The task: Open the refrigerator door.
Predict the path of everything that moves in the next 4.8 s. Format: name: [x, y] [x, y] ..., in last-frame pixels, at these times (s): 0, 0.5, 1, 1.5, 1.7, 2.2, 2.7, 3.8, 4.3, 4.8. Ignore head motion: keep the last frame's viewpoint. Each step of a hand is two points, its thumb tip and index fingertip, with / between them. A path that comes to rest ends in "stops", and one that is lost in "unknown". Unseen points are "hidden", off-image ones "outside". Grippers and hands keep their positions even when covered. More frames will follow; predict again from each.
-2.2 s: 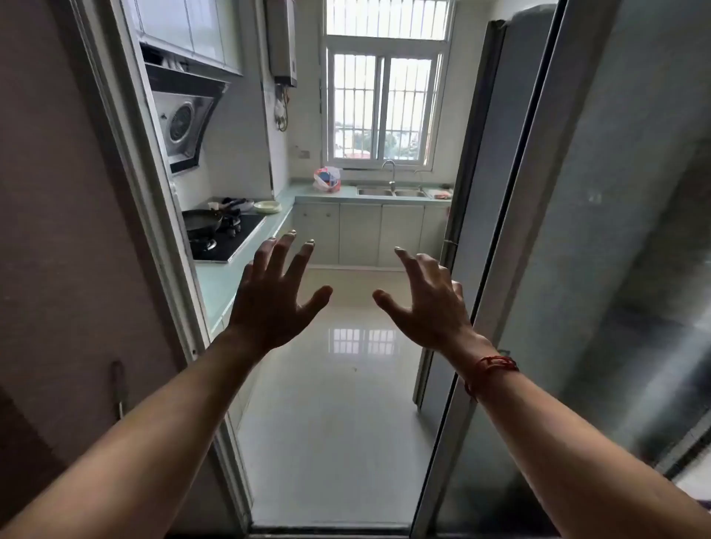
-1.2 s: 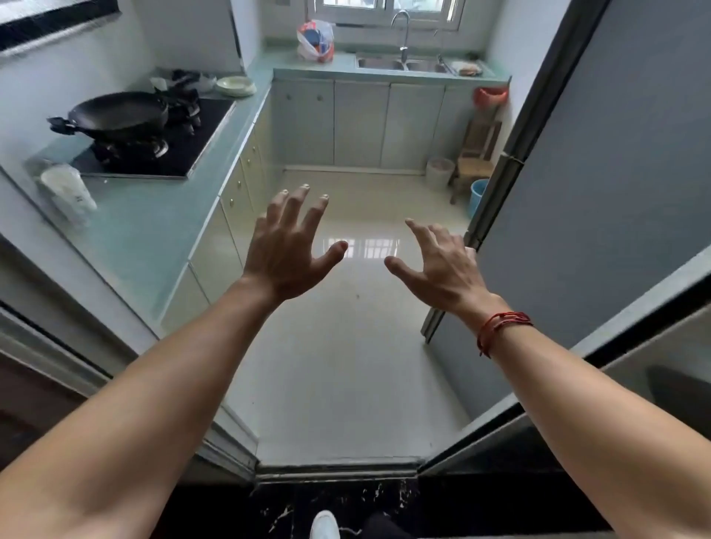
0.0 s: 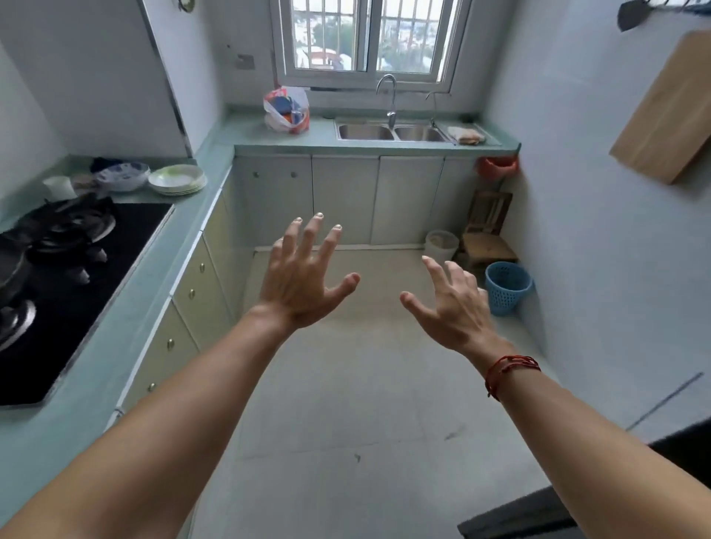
upper refrigerator door: [683, 450] [683, 450] [683, 450] [683, 450] [683, 450] [683, 450] [683, 450] outside outside outside
left hand: [354, 275]/[334, 233] [388, 193]/[378, 170] [440, 143]/[435, 126] [491, 117]/[495, 102] [519, 118]/[528, 103] [618, 140]/[638, 129] [706, 161]/outside outside outside outside
right hand: [405, 292]/[428, 254] [425, 215]/[446, 197] [466, 164]/[485, 153] [522, 138]/[548, 130] [550, 138]/[581, 131] [653, 168]/[696, 168] outside outside outside outside

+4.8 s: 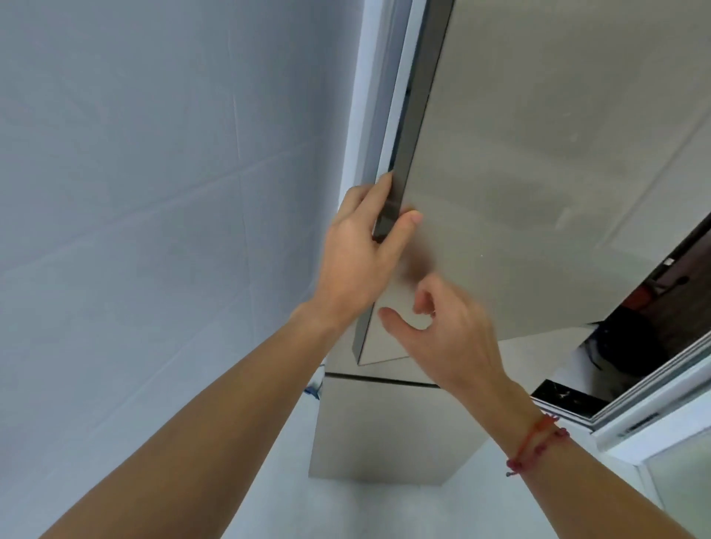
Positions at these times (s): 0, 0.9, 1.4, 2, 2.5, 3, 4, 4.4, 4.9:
upper refrigerator door: [544, 167] outside outside outside outside outside outside stops
left hand: [412, 210]/[398, 181] [470, 356]/[467, 303] unknown
right hand: [380, 313]/[417, 306] [552, 477]/[654, 422] outside outside outside outside outside outside outside

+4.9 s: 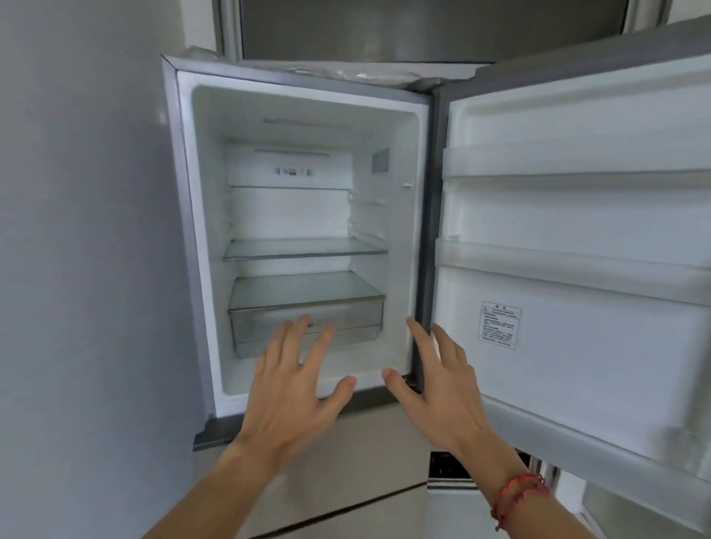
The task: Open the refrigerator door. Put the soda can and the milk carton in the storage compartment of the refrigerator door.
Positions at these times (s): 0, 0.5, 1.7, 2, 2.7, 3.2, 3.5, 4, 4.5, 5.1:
left hand: [350, 377]/[330, 327] [421, 370]/[404, 326] unknown
right hand: [389, 369]/[412, 314] [462, 373]/[490, 318] unknown

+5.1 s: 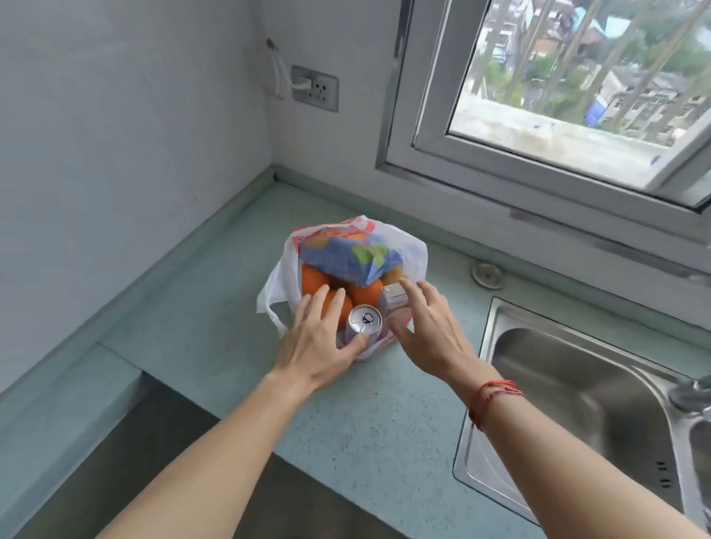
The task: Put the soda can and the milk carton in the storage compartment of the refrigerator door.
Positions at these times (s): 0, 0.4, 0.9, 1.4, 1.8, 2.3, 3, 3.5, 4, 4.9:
lavender and blue soda can: [363, 326] [365, 324] [368, 327] [361, 321] [344, 295] [365, 254] [536, 276] outside hidden hidden
small white milk carton: [394, 298] [385, 301] [389, 303] [390, 297] [396, 278] [473, 249] [676, 321] outside hidden hidden
left hand: [365, 330]/[337, 287] [370, 334]/[354, 289] [371, 345]/[362, 304] [371, 340]/[359, 303] [356, 319]/[339, 273] [393, 281]/[370, 208] [587, 320]/[560, 216] outside unknown
right hand: [392, 319]/[403, 280] [399, 296]/[385, 279] [398, 307]/[393, 284] [374, 305]/[399, 277] [382, 291]/[402, 261] [458, 258]/[493, 212] [686, 350]/outside outside unknown

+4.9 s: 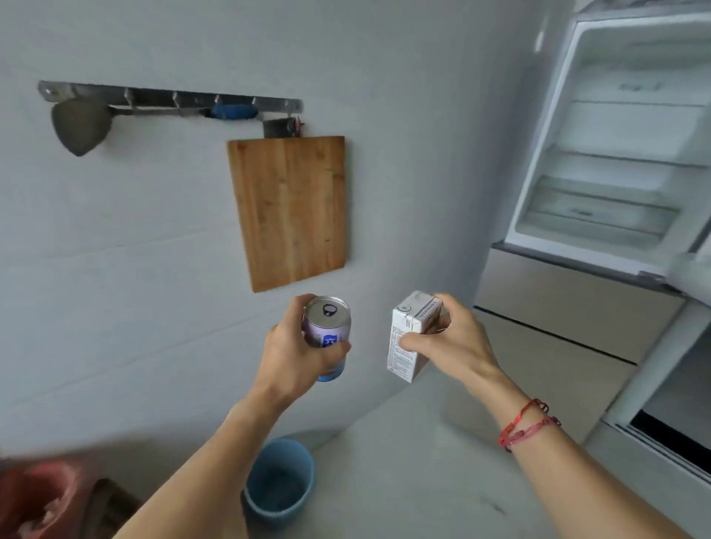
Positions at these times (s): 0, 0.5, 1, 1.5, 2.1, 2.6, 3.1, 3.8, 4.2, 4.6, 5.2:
lavender and blue soda can: [328, 337] [450, 307] [502, 270] [527, 228] [568, 207] [617, 193] [700, 206] outside outside outside outside
small white milk carton: [412, 336] [532, 319] [573, 286] [590, 246] [621, 220] [678, 208] outside outside outside stops
left hand: [344, 347]/[326, 307] [465, 319]/[452, 282] [515, 279]/[506, 248] [538, 236]/[534, 210] [577, 213]/[573, 191] [627, 199]/[626, 178] [710, 214]/outside outside outside outside outside
right hand: [404, 341]/[414, 313] [526, 323]/[536, 298] [567, 286]/[580, 270] [581, 247]/[599, 234] [614, 220]/[632, 209] [669, 210]/[693, 200] outside outside outside outside outside

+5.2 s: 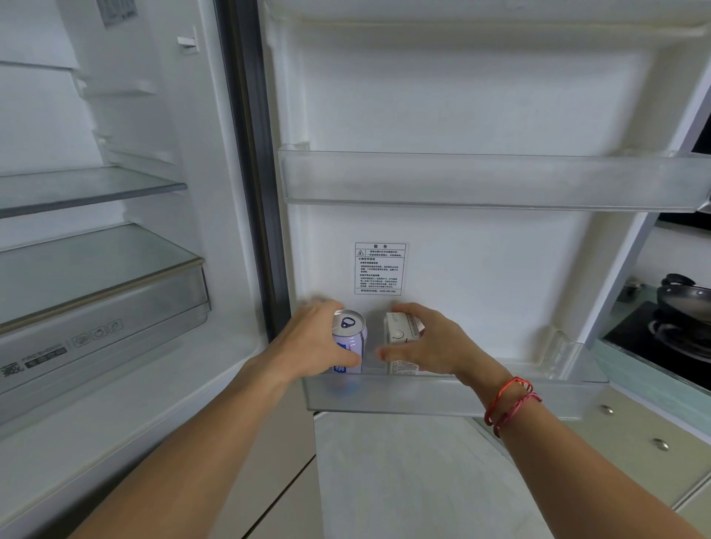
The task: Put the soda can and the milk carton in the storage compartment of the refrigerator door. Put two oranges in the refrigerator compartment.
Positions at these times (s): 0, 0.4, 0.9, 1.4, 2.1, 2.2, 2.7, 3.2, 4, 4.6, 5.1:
left hand: [353, 361]/[340, 335] [350, 358]/[341, 334] [351, 356]/[344, 323] [354, 354]/[345, 316] [352, 351]/[338, 316] [352, 351]/[340, 315] [352, 342]/[342, 299] [364, 336]/[332, 288] [582, 349]/[547, 289] outside unknown
right hand: [376, 356]/[388, 307] [417, 356]/[392, 328] [417, 349]/[402, 313] [405, 347]/[399, 306] [409, 346]/[402, 312] [410, 345]/[402, 309] [401, 337]/[409, 295] [405, 326]/[420, 273] [646, 358]/[698, 296] unknown

